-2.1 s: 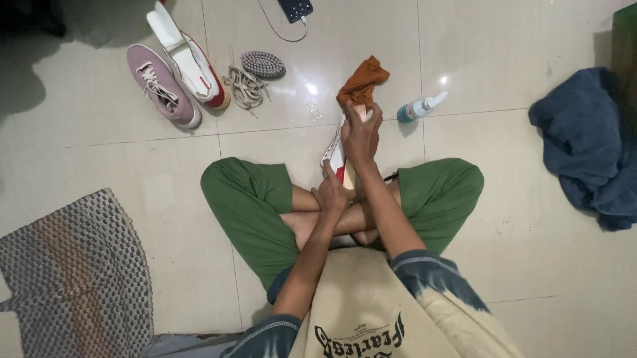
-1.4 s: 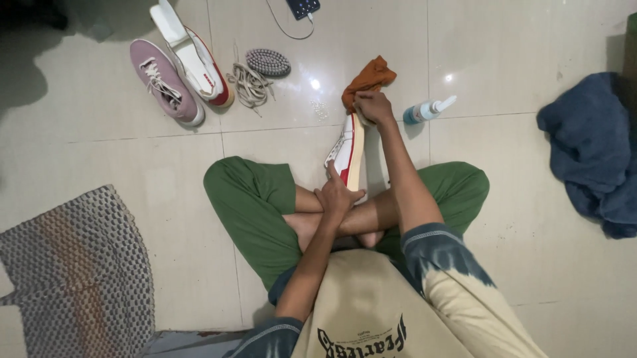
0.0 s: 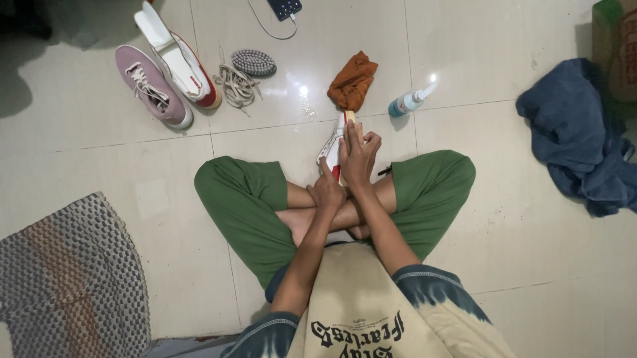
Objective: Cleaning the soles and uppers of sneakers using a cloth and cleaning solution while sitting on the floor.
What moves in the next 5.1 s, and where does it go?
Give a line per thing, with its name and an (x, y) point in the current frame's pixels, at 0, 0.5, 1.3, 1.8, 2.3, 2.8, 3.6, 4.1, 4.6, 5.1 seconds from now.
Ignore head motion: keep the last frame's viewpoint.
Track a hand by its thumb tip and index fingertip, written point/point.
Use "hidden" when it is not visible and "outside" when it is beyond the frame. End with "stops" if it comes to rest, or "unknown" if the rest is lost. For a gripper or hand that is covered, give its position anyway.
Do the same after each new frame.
small wooden brush: (357, 138) (359, 112) (361, 108) (358, 133) (357, 149) (358, 119) (361, 132) (357, 115) (360, 140) (360, 148)
right hand: (342, 139)/(350, 121) (345, 117)/(350, 98) (347, 111)/(353, 94) (343, 136)/(349, 117) (343, 155)/(350, 136) (343, 125)/(349, 105) (348, 137)/(354, 119) (344, 120)/(349, 103) (346, 144)/(351, 127) (346, 152)/(353, 134)

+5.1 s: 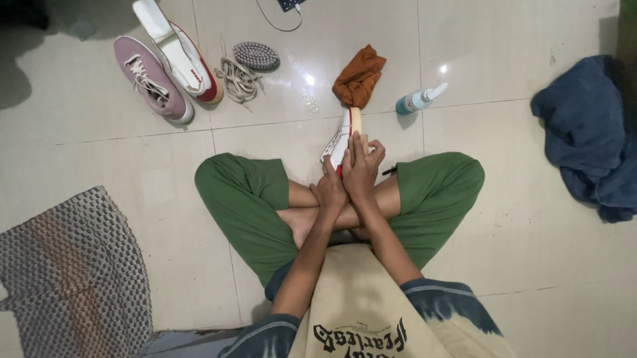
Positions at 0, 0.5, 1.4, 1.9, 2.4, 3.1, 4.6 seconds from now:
small wooden brush: (363, 147) (364, 120) (357, 151) (361, 115) (361, 125) (358, 129) (355, 137)
right hand: (348, 151)/(356, 133) (350, 124)/(356, 104) (343, 153)/(349, 137) (346, 119)/(352, 101) (346, 129)/(353, 114) (342, 133)/(349, 118) (341, 139)/(344, 122)

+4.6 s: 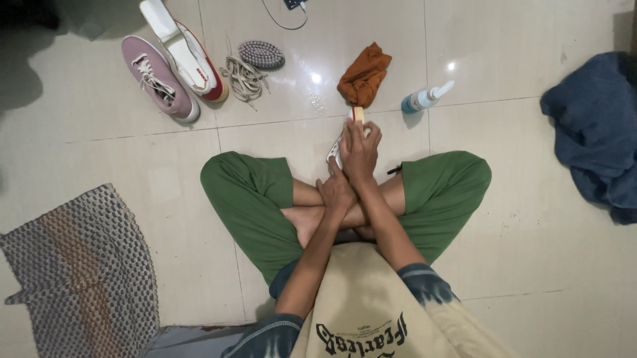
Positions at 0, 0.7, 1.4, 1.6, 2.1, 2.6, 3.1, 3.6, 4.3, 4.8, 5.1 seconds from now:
small wooden brush: (360, 135) (364, 145) (368, 140) (371, 114) (368, 146) (371, 132) (373, 104) (369, 141) (369, 135) (374, 107) (368, 146)
left hand: (353, 183)/(332, 156) (359, 189)/(333, 155) (361, 187)/(334, 156) (365, 187)/(334, 157) (352, 189)/(332, 156) (361, 189)/(336, 157) (363, 188)/(335, 157) (354, 188)/(334, 157) (351, 192)/(334, 156) (363, 188)/(335, 156) (352, 191)/(333, 155)
right hand: (346, 138)/(349, 121) (349, 148)/(356, 130) (355, 143)/(361, 125) (354, 119)/(360, 103) (354, 149)/(361, 132) (355, 136)/(363, 117) (357, 108)/(364, 92) (355, 145)/(362, 128) (356, 140)/(362, 122) (361, 110)/(368, 92) (354, 150)/(359, 134)

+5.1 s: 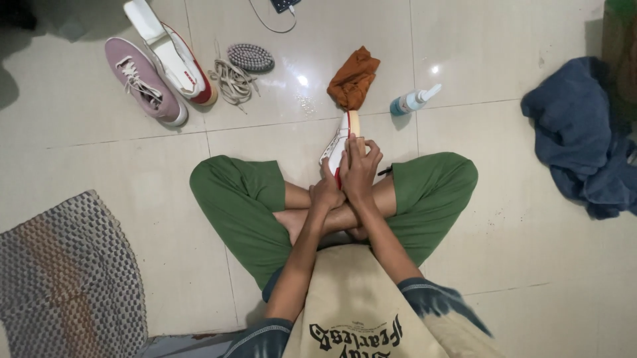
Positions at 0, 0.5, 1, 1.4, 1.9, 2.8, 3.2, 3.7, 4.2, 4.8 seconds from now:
small wooden brush: (360, 149) (358, 136) (364, 106) (357, 147) (362, 119) (363, 144) (369, 116) (365, 137) (362, 140) (361, 125)
left hand: (345, 193)/(325, 159) (348, 192)/(326, 160) (354, 192)/(327, 159) (350, 190)/(326, 157) (349, 191)/(327, 158) (352, 191)/(328, 160) (358, 189)/(329, 158) (353, 191)/(327, 159) stops
right hand: (347, 153)/(351, 138) (343, 138)/(347, 122) (350, 107)/(357, 91) (342, 148)/(350, 129) (346, 119)/(355, 98) (347, 147)/(356, 130) (354, 115)/(363, 98) (350, 137)/(357, 122) (347, 142)/(354, 124) (344, 127)/(350, 109)

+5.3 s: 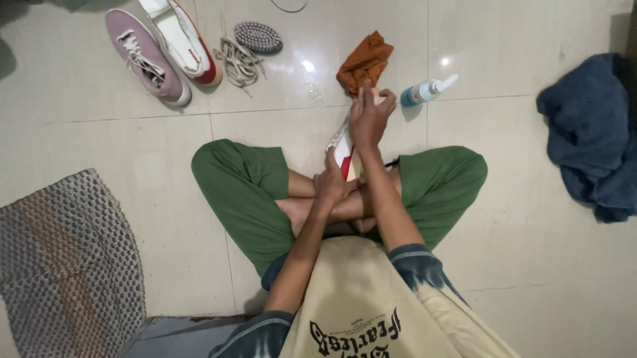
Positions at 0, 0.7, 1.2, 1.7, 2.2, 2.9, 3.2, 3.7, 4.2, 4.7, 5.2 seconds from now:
white and red sneaker: (345, 142) (346, 140) (348, 136) (345, 141) (346, 140) (335, 142) stops
small wooden brush: (373, 99) (373, 112) (365, 142) (372, 104) (397, 137) (377, 140) (375, 139) (378, 132) (366, 137) (394, 119) (367, 128)
left hand: (359, 181)/(332, 147) (358, 182)/(333, 147) (347, 183)/(333, 146) (363, 179)/(333, 147) (328, 178)/(325, 132) (321, 170)/(318, 126) (325, 173)/(320, 128) (326, 174)/(319, 128) (327, 174)/(320, 129) (326, 174)/(320, 131) (331, 172)/(320, 130)
right hand: (356, 102)/(365, 86) (356, 113)/(366, 93) (350, 145)/(358, 135) (355, 107)/(360, 97) (388, 139)/(402, 122) (365, 145)/(365, 130) (361, 145)/(361, 131) (365, 139)/(365, 126) (354, 137)/(358, 127) (383, 118)/(393, 108) (353, 127)/(362, 115)

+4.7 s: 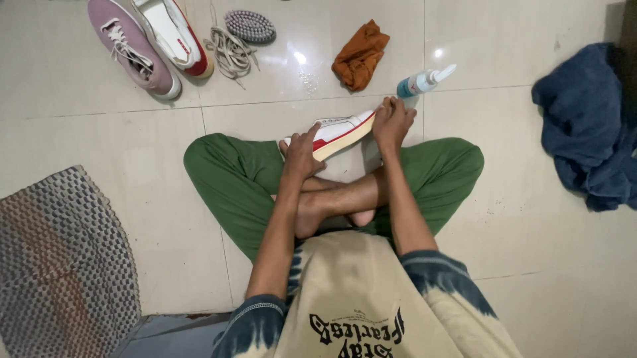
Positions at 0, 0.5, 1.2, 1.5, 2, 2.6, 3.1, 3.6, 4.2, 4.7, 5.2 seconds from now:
small wooden brush: (391, 111) (365, 121) (359, 129) (375, 97) (357, 122) (351, 131) (365, 114) (381, 92) (365, 104) (352, 134) (355, 123)
left hand: (324, 168)/(317, 125) (329, 166)/(317, 123) (331, 166)/(318, 132) (344, 169)/(321, 135) (330, 164)/(321, 136) (331, 162)/(322, 133) (339, 166)/(323, 135) (349, 167)/(323, 134) (344, 167)/(324, 132) (336, 161)/(323, 134) (336, 163)/(323, 135)
right hand: (381, 110)/(391, 101) (350, 120)/(360, 108) (344, 125)/(356, 116) (360, 91)/(371, 82) (341, 121)/(351, 110) (335, 130)/(346, 117) (349, 113)/(359, 101) (367, 86)/(376, 75) (350, 104)/(359, 92) (338, 135)/(345, 122) (339, 124)/(346, 111)

